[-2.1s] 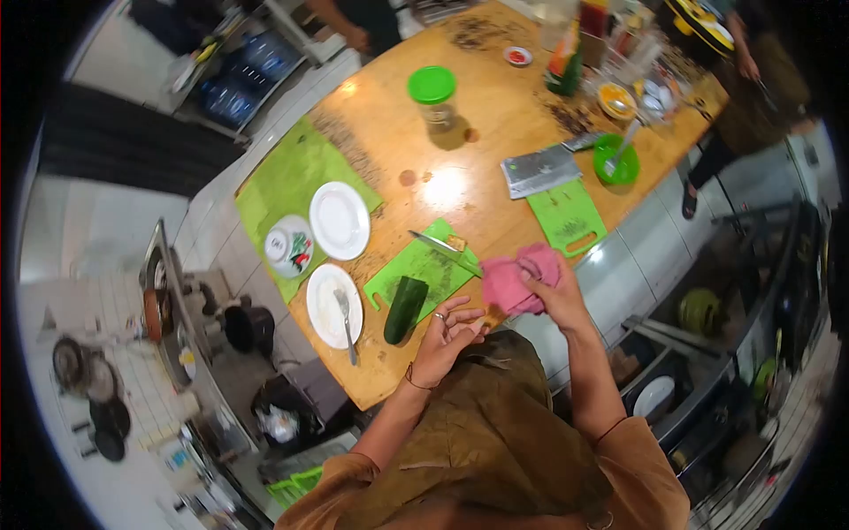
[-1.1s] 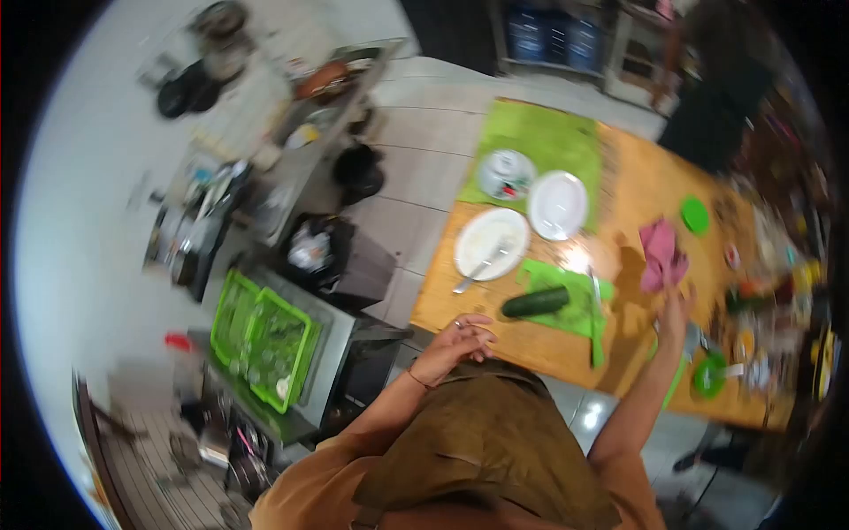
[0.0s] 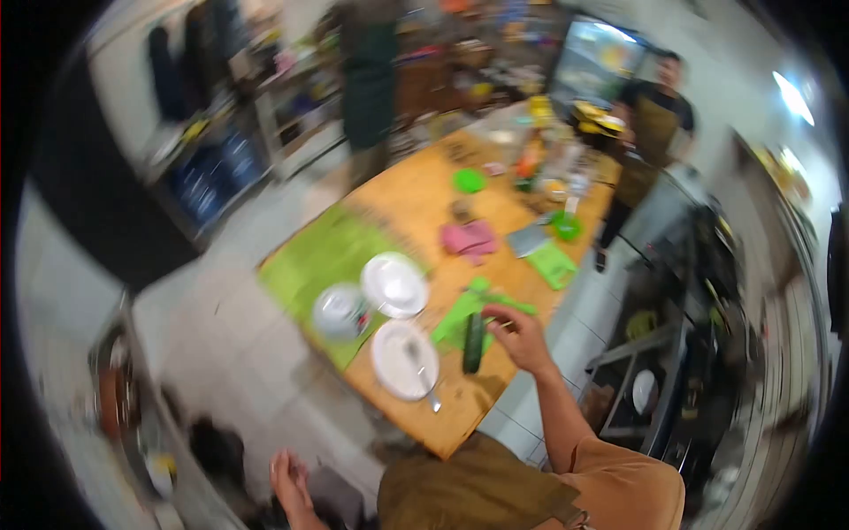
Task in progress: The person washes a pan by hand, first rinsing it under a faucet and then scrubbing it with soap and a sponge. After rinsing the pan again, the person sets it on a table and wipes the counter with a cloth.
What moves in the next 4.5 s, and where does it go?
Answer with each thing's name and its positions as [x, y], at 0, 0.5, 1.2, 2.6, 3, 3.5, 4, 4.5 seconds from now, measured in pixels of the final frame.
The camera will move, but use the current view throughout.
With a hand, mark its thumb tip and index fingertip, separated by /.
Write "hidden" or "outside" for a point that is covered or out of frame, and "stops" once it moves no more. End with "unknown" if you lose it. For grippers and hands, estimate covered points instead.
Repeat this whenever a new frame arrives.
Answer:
white faucet handle: hidden hidden [62, 394] [85, 404] stops
left hand: [281, 457]/[283, 453] [282, 361]/[285, 362] [138, 374]/[143, 373] [125, 418]/[133, 420] [119, 407]/[129, 409] [130, 412]/[140, 411] [120, 422]/[129, 423] [105, 432]/[109, 438]
right hand: [492, 326]/[490, 310] [545, 362]/[545, 353] [175, 295]/[176, 295] [87, 406]/[94, 402] [84, 401]/[89, 401] [91, 403]/[97, 399] [94, 379]/[98, 380] [102, 356]/[105, 355]

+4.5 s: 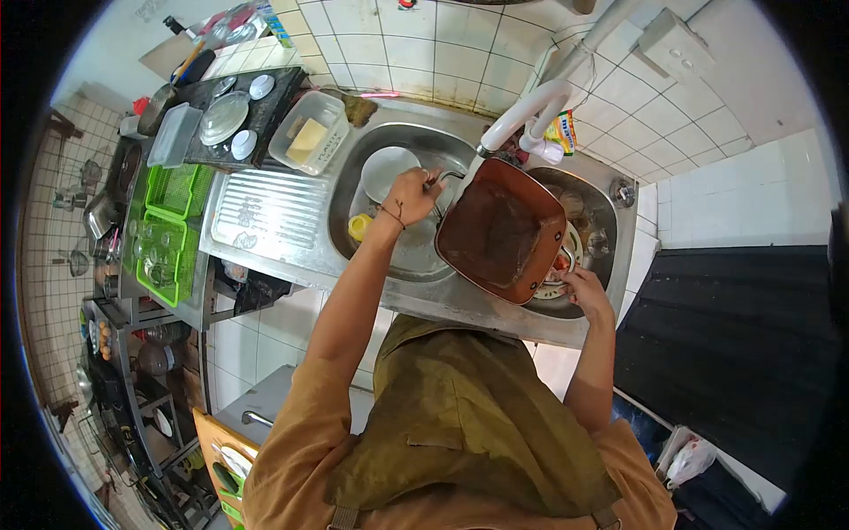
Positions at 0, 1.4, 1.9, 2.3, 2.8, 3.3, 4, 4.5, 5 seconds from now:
square copper pan with two handles: [501, 231] [513, 241] [496, 250] [498, 242] [478, 236] [479, 226] [469, 224] [392, 200] [380, 199]
left hand: [444, 183]/[439, 178] [458, 189]/[458, 204] [454, 187]/[453, 198] [455, 182]/[454, 200] [420, 171]/[426, 197] [407, 178]/[407, 200] [391, 175]/[389, 202] [326, 135]/[323, 156] [304, 136]/[305, 144]
right hand: [562, 272]/[560, 276] [530, 223]/[531, 216] [418, 163]/[420, 177] [430, 150]/[436, 180] [446, 165]/[445, 170] [534, 192]/[533, 184] [545, 224]/[543, 230] [452, 213]/[452, 214] [460, 207]/[462, 209]

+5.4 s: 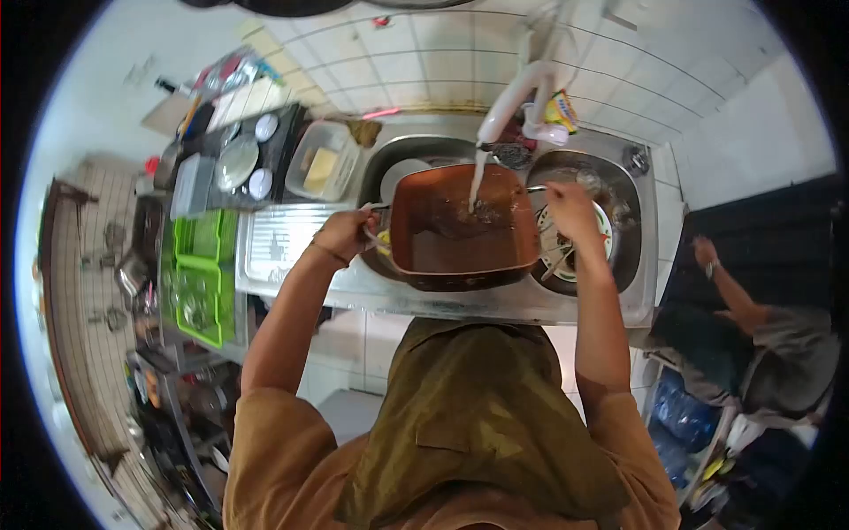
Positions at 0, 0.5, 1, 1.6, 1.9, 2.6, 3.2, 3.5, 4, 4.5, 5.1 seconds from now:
square copper pan with two handles: [463, 225] [497, 208] [448, 175] [465, 231] [507, 243] [519, 241] [513, 252] [504, 259] [477, 290] [470, 268] [473, 278]
translucent bottle cap: hidden hidden hidden hidden [447, 216] [447, 216] [447, 216] [447, 216] [452, 215] [375, 209] [356, 250]
left hand: [368, 209]/[374, 210] [416, 214]/[422, 225] [365, 181]/[370, 183] [375, 202]/[375, 216] [432, 234]/[436, 244] [479, 256]/[488, 268] [437, 258]/[447, 265] [450, 266]/[453, 266] [455, 274]/[455, 270] [451, 264]/[455, 263] [453, 267]/[460, 273]
right hand: [547, 191]/[545, 186] [583, 176]/[583, 165] [527, 158]/[533, 156] [547, 207]/[551, 204] [582, 190]/[584, 179] [531, 145]/[537, 140] [595, 218]/[596, 211] [517, 206]/[516, 190] [447, 217]/[461, 210] [377, 219]/[384, 204] [374, 253]/[361, 249]

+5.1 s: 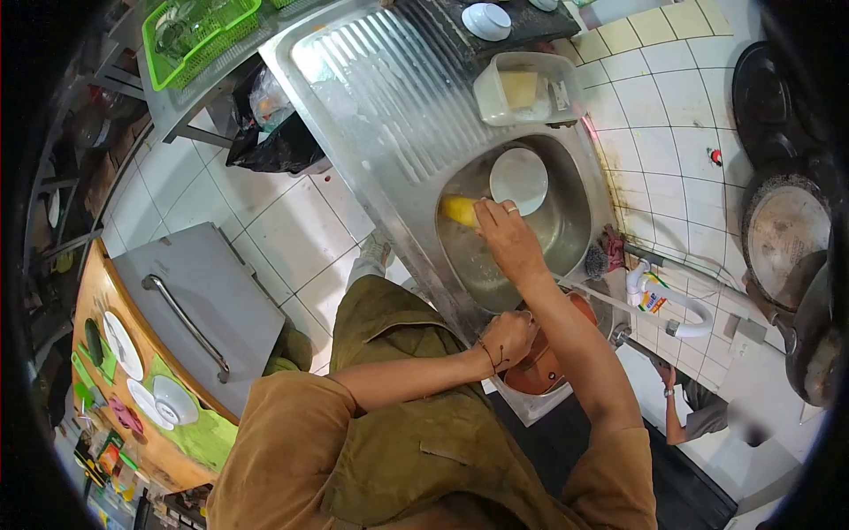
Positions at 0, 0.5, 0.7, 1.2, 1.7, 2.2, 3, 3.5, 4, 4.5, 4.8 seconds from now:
square copper pan with two handles: [544, 347] [546, 348] [548, 347] [558, 345] [547, 349] [546, 348] [538, 350] [560, 330] [550, 325] [525, 356] [571, 346]
bottle of yellow liquid: [462, 209] [462, 209] [462, 209] [462, 209] [462, 209] [462, 205] [483, 165] [452, 143] [449, 133] [543, 157] [540, 181]
translucent bottle cap: [483, 208] [483, 211] [484, 211] [490, 214] [487, 214] [479, 210] [514, 156] [485, 133] [471, 110] hidden hidden
left hand: [540, 324]/[528, 325] [536, 327]/[528, 327] [535, 330]/[528, 329] [534, 335]/[531, 328] [535, 329]/[529, 327] [536, 334]/[532, 327] [539, 330]/[529, 327] [524, 363]/[535, 343] [529, 373]/[538, 359] [529, 337]/[527, 328] [533, 335]/[527, 327]
right hand: [487, 227]/[482, 209] [478, 232]/[482, 204] [476, 226]/[484, 201] [472, 218]/[502, 201] [479, 224]/[499, 204] [475, 225]/[487, 200] [491, 169]/[514, 144] [465, 141]/[480, 116] [455, 107]/[479, 106] [620, 143]/[619, 136] [595, 168]/[592, 165]

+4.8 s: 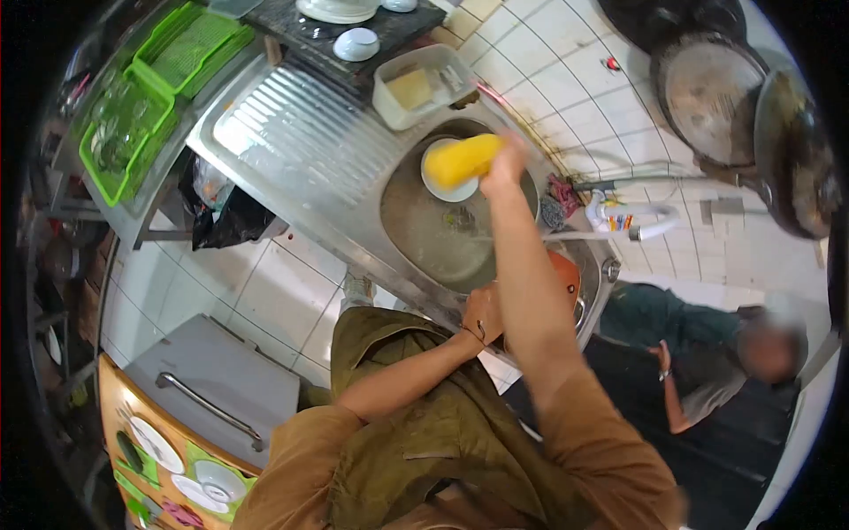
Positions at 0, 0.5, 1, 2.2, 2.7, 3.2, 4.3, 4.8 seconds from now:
square copper pan with two handles: [552, 294] [530, 307] [532, 303] [560, 302] [562, 309] [546, 299] [524, 282] [520, 270]
bottle of yellow liquid: [464, 160] [490, 170] [498, 169] [518, 151] [514, 166] [373, 164] [368, 154] [368, 154]
left hand: [511, 298]/[503, 293] [506, 286]/[500, 286] [505, 285]/[498, 284] [505, 288]/[499, 287] [503, 296]/[499, 290] [498, 299]/[493, 293] [484, 224]/[474, 236] [488, 222]/[479, 230]
right hand: [503, 126]/[501, 125] [490, 118]/[503, 108] [508, 113]/[519, 102] [544, 149]/[529, 136] [564, 132]/[553, 120] [368, 152]/[386, 122] [589, 246]/[591, 233] [574, 290]/[564, 300]

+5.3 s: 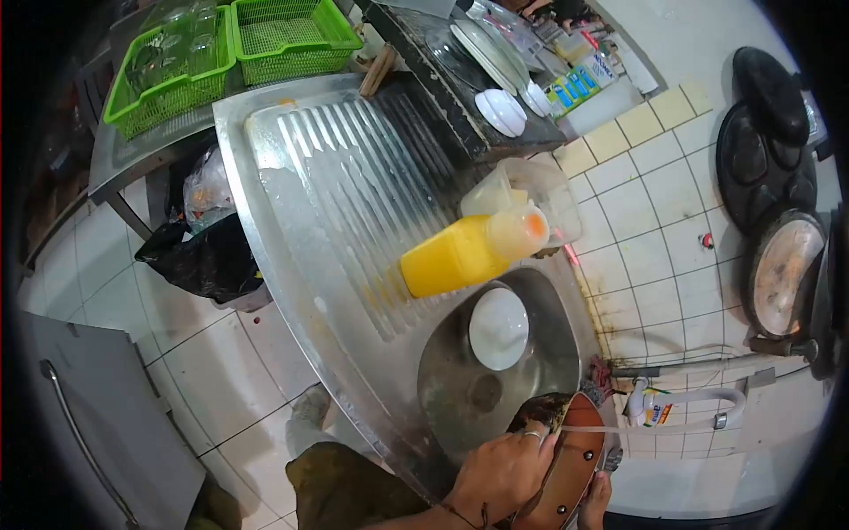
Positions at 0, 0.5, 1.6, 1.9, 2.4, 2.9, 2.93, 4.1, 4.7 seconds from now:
square copper pan with two handles: [557, 458] [560, 438] [600, 478] [612, 439] [632, 379] [587, 403] [585, 404] [640, 398] [639, 350]
left hand: [555, 445]/[538, 447] [537, 448]/[522, 448] [564, 392]/[548, 387] [648, 331]/[613, 344] [743, 310]/[714, 310] [695, 301]/[663, 312] [688, 298]/[656, 311] [676, 302]/[661, 329] [739, 352]/[727, 361]
right hand: [600, 476]/[586, 474] [605, 472]/[587, 474] [653, 499]/[642, 501] [631, 464]/[613, 465] [599, 391]/[580, 395] [564, 420]/[561, 412] [564, 424]/[561, 415] [641, 423]/[634, 418] [570, 377]/[565, 365]

